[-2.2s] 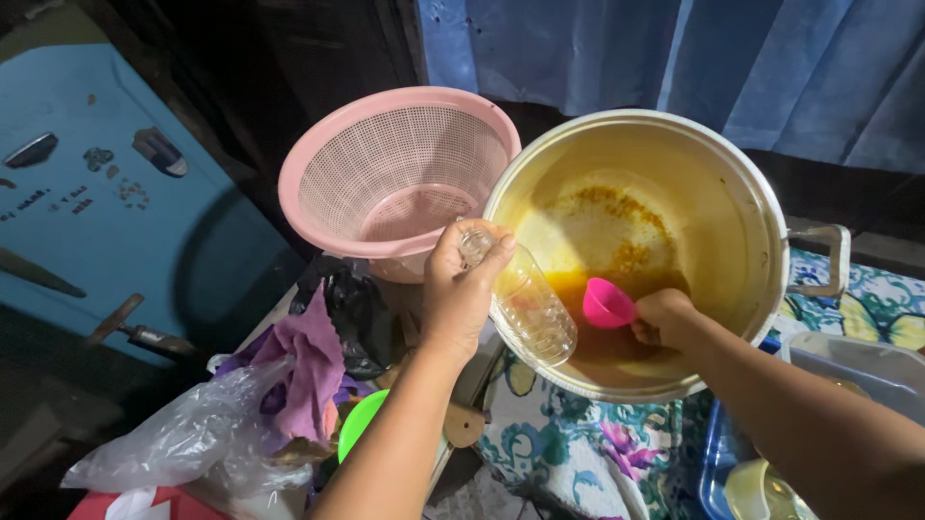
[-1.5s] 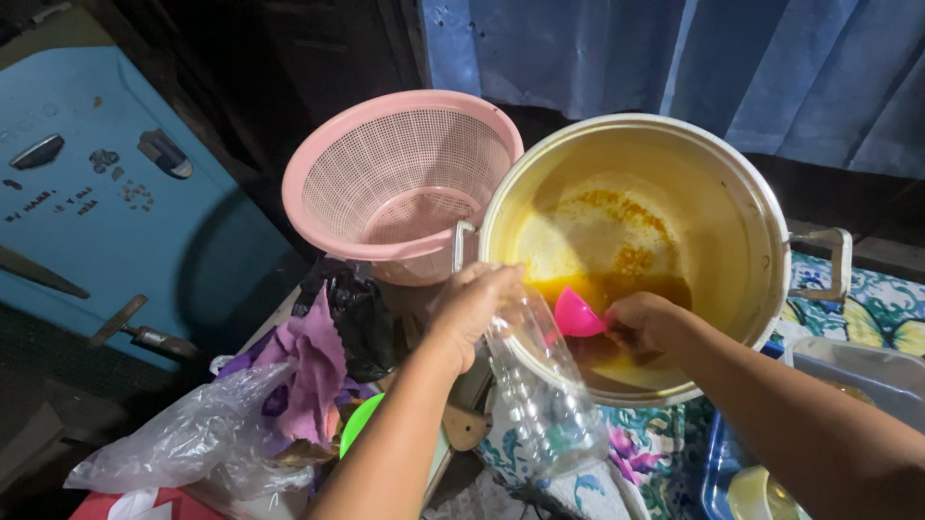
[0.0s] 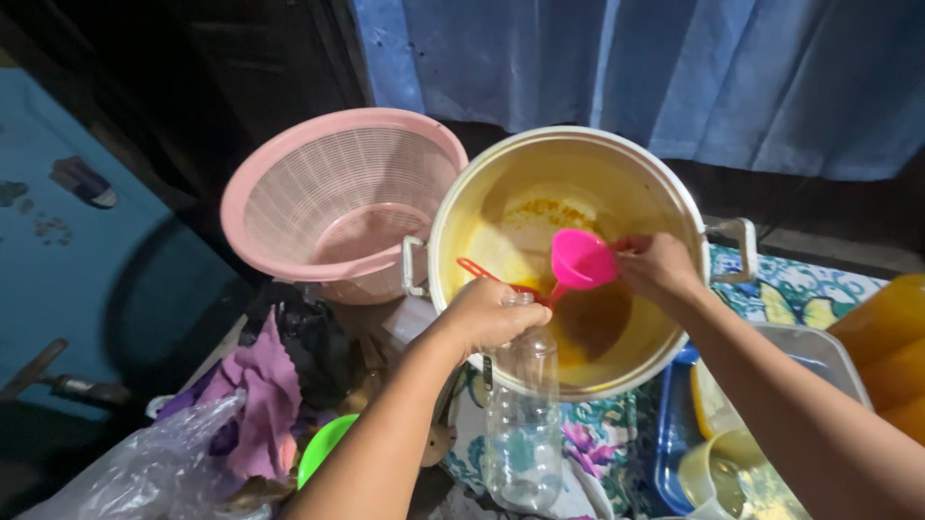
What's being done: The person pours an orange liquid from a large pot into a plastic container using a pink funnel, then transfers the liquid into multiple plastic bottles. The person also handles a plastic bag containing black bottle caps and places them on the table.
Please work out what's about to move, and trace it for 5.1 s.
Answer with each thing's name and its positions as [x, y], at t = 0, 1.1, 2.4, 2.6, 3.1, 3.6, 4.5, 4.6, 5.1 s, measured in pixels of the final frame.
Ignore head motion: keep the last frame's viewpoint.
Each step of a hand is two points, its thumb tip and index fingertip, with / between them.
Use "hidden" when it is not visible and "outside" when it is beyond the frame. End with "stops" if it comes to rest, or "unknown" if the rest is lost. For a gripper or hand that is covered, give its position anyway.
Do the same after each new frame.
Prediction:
clear plastic bottle: [523, 407] [650, 394] [676, 457] [678, 447] [634, 477] [644, 495] stops
pink funnel: [581, 261] [706, 305] [813, 429] [787, 449] [773, 459] [783, 454] [769, 446] [773, 455] [756, 440]
small red strainer: [506, 283] [725, 294] [841, 428] [812, 447] [796, 461] [814, 460] [819, 470] [821, 481] outside
left hand: [542, 316]/[530, 326] [709, 317]/[702, 300] [780, 417]/[784, 402] [767, 413]/[763, 397] [723, 440]/[712, 417] [747, 455]/[731, 421] [735, 419]/[724, 419] [741, 422]/[730, 423] [726, 413]/[716, 415]
right hand: [617, 258]/[616, 257] [762, 319]/[752, 314] [872, 478]/[856, 464] [839, 494]/[830, 487] [806, 519]/[791, 504] [807, 511]/[792, 492] [891, 519]/[891, 495] outside/[892, 516] outside

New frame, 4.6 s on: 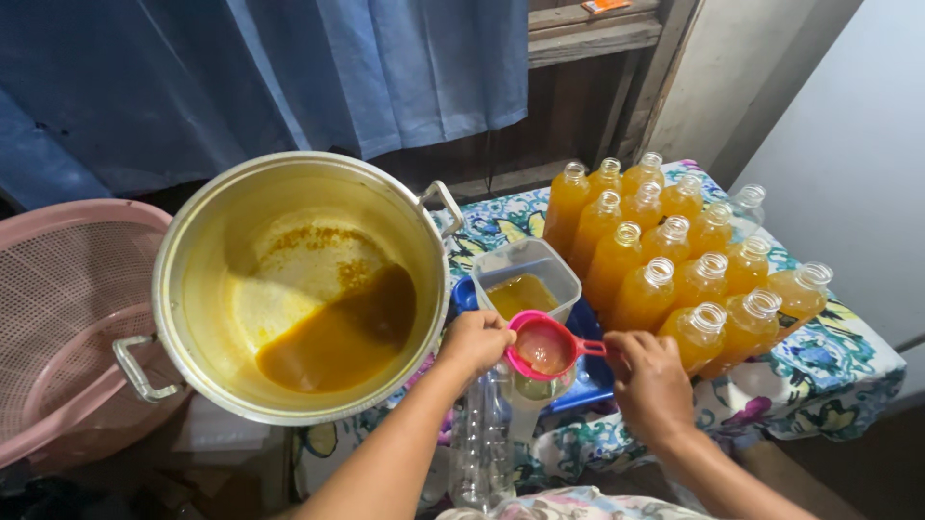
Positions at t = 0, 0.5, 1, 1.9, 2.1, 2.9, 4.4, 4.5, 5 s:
clear plastic bottle: [481, 433] [481, 430] [481, 431] [487, 425] [492, 421] [474, 378] [471, 372] [470, 375] [478, 377]
pink funnel: [539, 345] [529, 340] [528, 339] [522, 327] [533, 323] [509, 294] [474, 285] [474, 286] [480, 292]
small red strainer: [548, 348] [631, 301] [594, 372] [528, 325] [540, 320] [517, 295] [482, 281] [480, 282] [487, 287]
left hand: [512, 335]/[506, 340] [504, 333]/[499, 339] [504, 331]/[499, 338] [493, 327]/[491, 331] [504, 323]/[502, 329] [517, 344]/[510, 293] [496, 329]/[486, 292] [496, 330]/[484, 290] [501, 335]/[491, 299]
right hand: [611, 359]/[605, 341] [639, 371]/[636, 363] [625, 397]/[621, 416] [576, 331]/[560, 338] [558, 325]/[549, 326] [545, 237]/[531, 244] [548, 290]/[563, 296] [553, 288]/[568, 298] [569, 260]/[564, 266]

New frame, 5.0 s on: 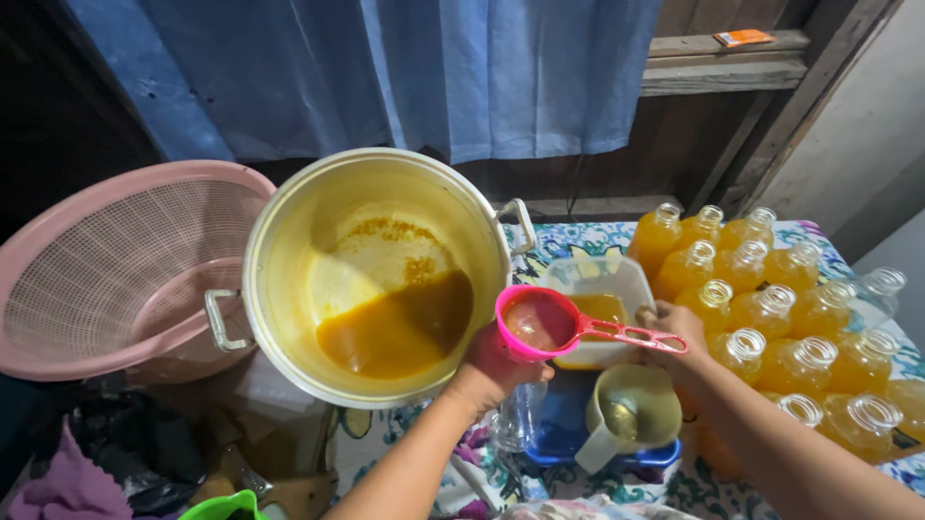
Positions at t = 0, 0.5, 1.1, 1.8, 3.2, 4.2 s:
clear plastic bottle: [517, 410] [531, 411] [539, 409] [543, 407] [542, 402] [545, 399]
pink funnel: [536, 324] [553, 328] [563, 326] [575, 324] stops
small red strainer: [545, 321] [560, 325] [571, 323] [582, 322] stops
square translucent plastic container: [594, 308] [636, 217] [615, 223] [613, 221] [607, 216] [602, 210]
left hand: [550, 373]/[546, 333] [566, 377]/[562, 331] [572, 379]/[571, 329] [583, 374]/[578, 323] [583, 373]/[581, 318] [587, 366]/[582, 319]
right hand: [638, 308]/[633, 312] [701, 219]/[699, 212] [689, 208]/[690, 189] [690, 203]/[691, 181] [685, 200]/[685, 176] [682, 196]/[683, 173]

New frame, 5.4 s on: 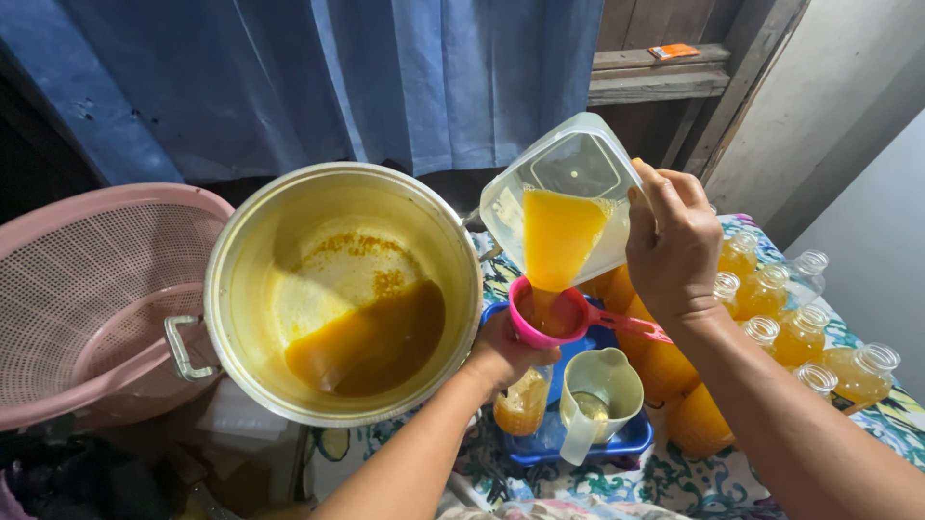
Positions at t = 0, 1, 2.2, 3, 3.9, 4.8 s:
clear plastic bottle: [525, 390] [527, 347] [531, 329] [527, 328] [518, 334] [510, 338]
pink funnel: [548, 312] [555, 264] [555, 243] [551, 242] [544, 248] [539, 252]
small red strainer: [555, 311] [563, 260] [563, 240] [559, 240] [552, 247] [546, 249]
square translucent plastic container: [562, 202] [580, 136] [575, 102] [573, 93] [600, 230] [575, 322]
left hand: [560, 356]/[553, 320] [562, 310]/[558, 261] [564, 289]/[564, 254] [560, 291]/[554, 254] [553, 293]/[550, 264] [546, 299]/[543, 267]
right hand: [635, 192]/[636, 165] [659, 135]/[662, 100] [664, 105]/[666, 69] [661, 102]/[666, 70] [647, 219]/[643, 231] [630, 263]/[626, 271]

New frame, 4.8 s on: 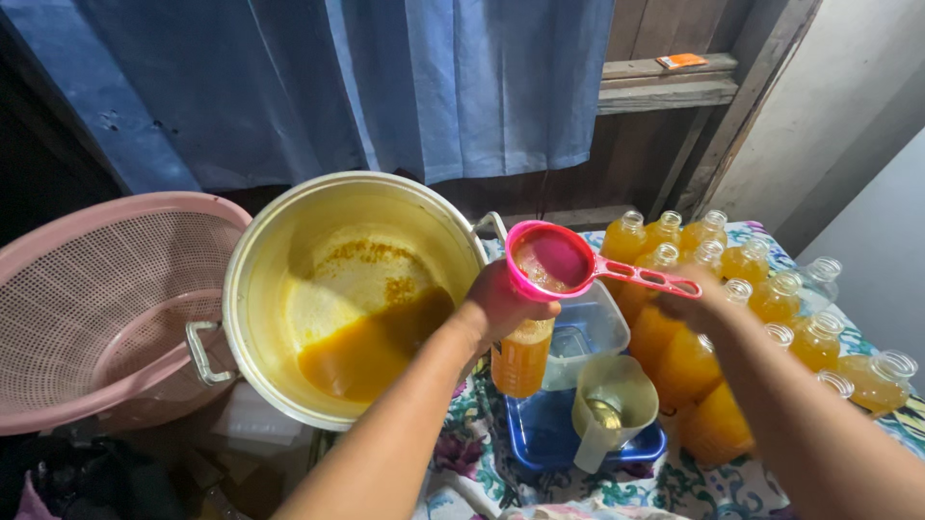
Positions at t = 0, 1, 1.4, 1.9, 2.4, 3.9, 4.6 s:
clear plastic bottle: [522, 348] [529, 327] [534, 318] [578, 309] [718, 261] [909, 326] [854, 333]
pink funnel: [549, 263] [590, 206] [629, 365] [605, 398] stops
small red strainer: [556, 260] [617, 194] [642, 354] [616, 405] stops
left hand: [557, 310]/[554, 278] [566, 286]/[558, 254] [577, 278]/[565, 243] [632, 264]/[619, 224] [788, 193]/[764, 152] [862, 289]/[828, 280] [836, 283]/[805, 277]
right hand: [640, 274]/[636, 282] [632, 234]/[630, 209] [651, 372]/[650, 360] [620, 343]/[621, 272] [699, 270]/[744, 205] [896, 322]/outside [848, 353]/[874, 308]

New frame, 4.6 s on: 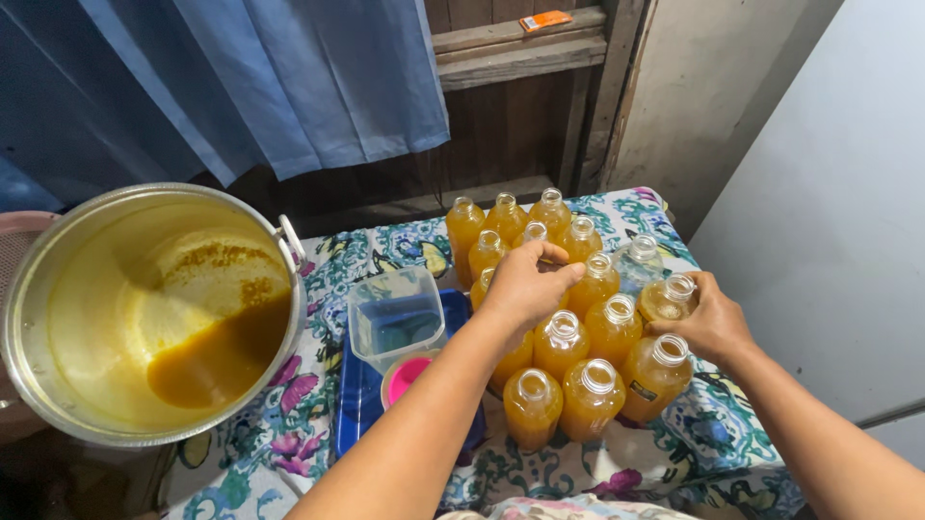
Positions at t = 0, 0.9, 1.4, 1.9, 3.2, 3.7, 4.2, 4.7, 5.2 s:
pink funnel: [412, 381] [412, 381] [412, 381] [412, 381] [411, 393] [413, 386] [413, 391] [383, 371] [343, 400]
small red strainer: [414, 397] [414, 397] [400, 399] [350, 340] [303, 391] [315, 422] [215, 432] stops
translucent measuring cup: [413, 383] [413, 383] [413, 383] [413, 383] [413, 383] [413, 383] [417, 401] [370, 420] [426, 400]
left hand: [583, 269]/[568, 262] [422, 325]/[407, 325] [392, 413]/[375, 429] [380, 342]/[393, 364] [334, 439]/[338, 436] [369, 452]/[359, 461] [401, 389]/[401, 388] [381, 364]/[374, 382] [319, 390]/[308, 403]
right hand: [650, 329]/[684, 281] [504, 322]/[507, 315] [398, 430]/[408, 407] [376, 338]/[373, 335] [417, 398]/[430, 381] [387, 412]/[403, 408] [383, 421]/[393, 405] [368, 400]/[363, 389] [436, 399]/[480, 395]

